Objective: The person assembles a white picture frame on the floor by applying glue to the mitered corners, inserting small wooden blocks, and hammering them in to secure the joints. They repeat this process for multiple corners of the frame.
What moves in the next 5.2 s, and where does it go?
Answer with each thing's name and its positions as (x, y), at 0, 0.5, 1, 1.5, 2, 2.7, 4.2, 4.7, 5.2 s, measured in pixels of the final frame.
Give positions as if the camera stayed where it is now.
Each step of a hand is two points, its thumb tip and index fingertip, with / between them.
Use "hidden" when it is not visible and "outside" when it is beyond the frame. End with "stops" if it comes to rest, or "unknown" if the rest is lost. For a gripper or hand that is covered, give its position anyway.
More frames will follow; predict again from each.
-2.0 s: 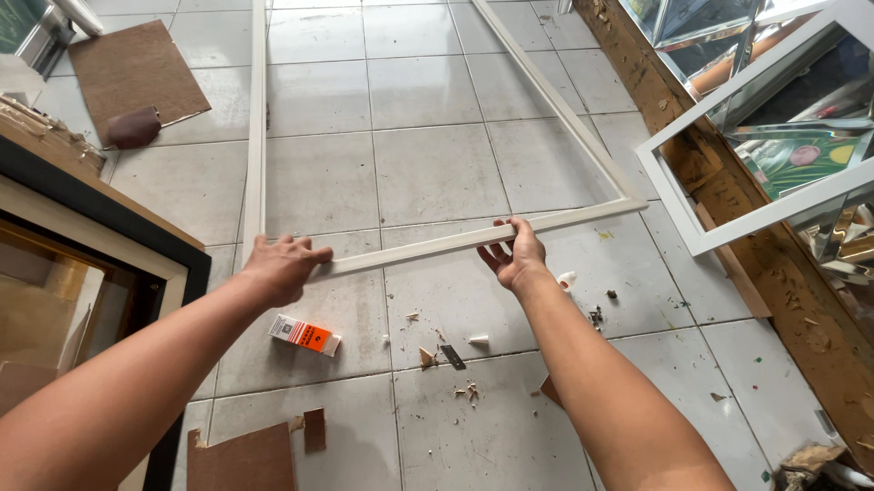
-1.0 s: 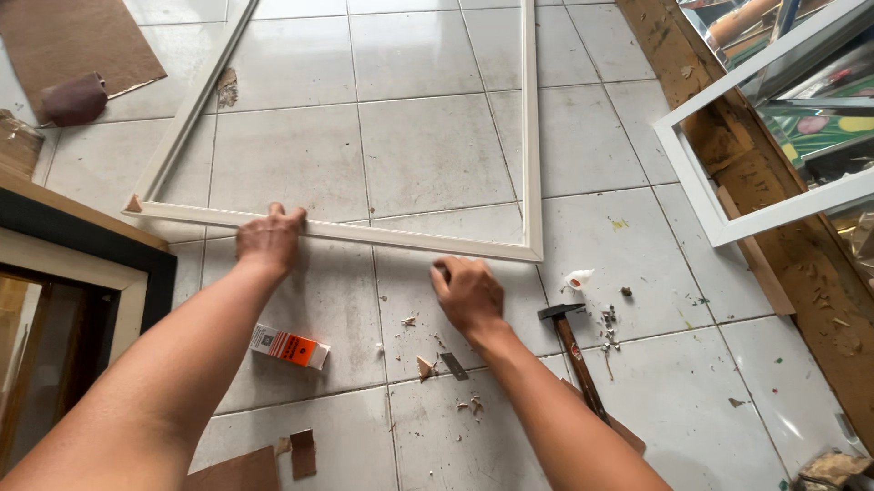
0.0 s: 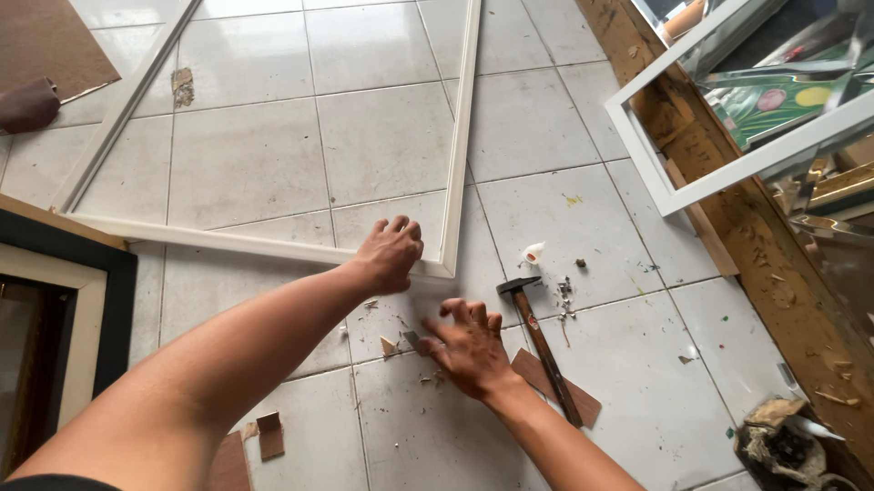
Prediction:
hammer with wooden handle: (538, 340) (538, 340) (538, 340) (538, 340) (538, 340) (538, 340) (538, 341) (480, 325) (470, 318)
small metal corner nail: hidden hidden (564, 309) (462, 285) (444, 264) (453, 260) (441, 289) stops
left hand: (401, 279)/(411, 262) (416, 299)/(435, 274) (434, 332)/(445, 281) (424, 329)/(436, 286) (375, 302)/(408, 261) (385, 275)/(399, 269) (424, 320)/(446, 288) (423, 334)/(446, 294) (427, 336)/(445, 294)
right hand: (421, 341)/(422, 329) (576, 297)/(582, 299) (570, 311)/(563, 302) (469, 287)/(461, 281) (446, 266)/(442, 262) (457, 260)/(453, 256) (528, 323)/(539, 309) (472, 315)/(456, 275) (460, 306)/(445, 266)

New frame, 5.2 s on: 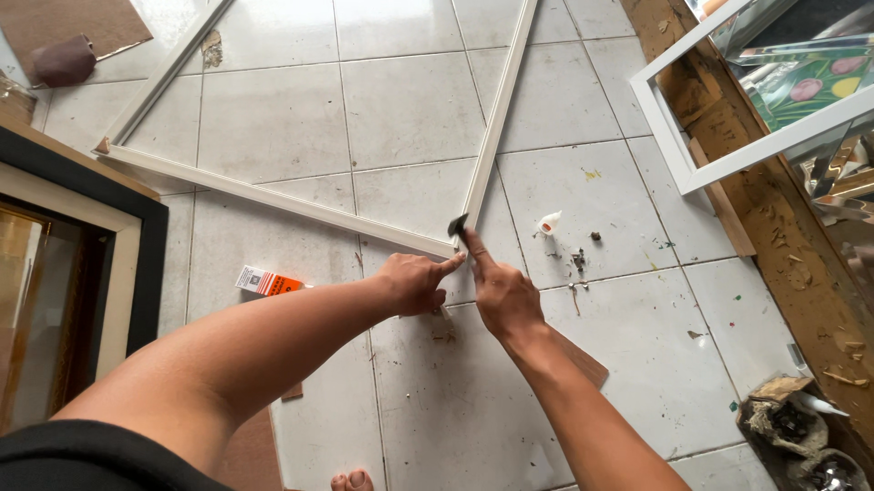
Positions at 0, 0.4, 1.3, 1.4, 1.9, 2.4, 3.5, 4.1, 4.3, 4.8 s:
hammer with wooden handle: (486, 269) (488, 269) (486, 276) (487, 283) (545, 298) stops
small metal corner nail: hidden hidden hidden hidden hidden (575, 281) (454, 248) (462, 248) stops
left hand: (441, 295)/(460, 257) (443, 297)/(460, 258) (445, 311)/(459, 262) (446, 308)/(461, 260) (435, 301)/(458, 262) (440, 295)/(463, 265) (414, 292)/(440, 256) stops
right hand: (476, 265)/(463, 226) (477, 272)/(473, 233) (476, 277)/(468, 238) (476, 284)/(467, 246) (543, 267)/(541, 277) (575, 286)/(578, 281) (462, 250)/(447, 245) (474, 255)/(460, 239) (467, 260)/(458, 250) (467, 254)/(465, 252)

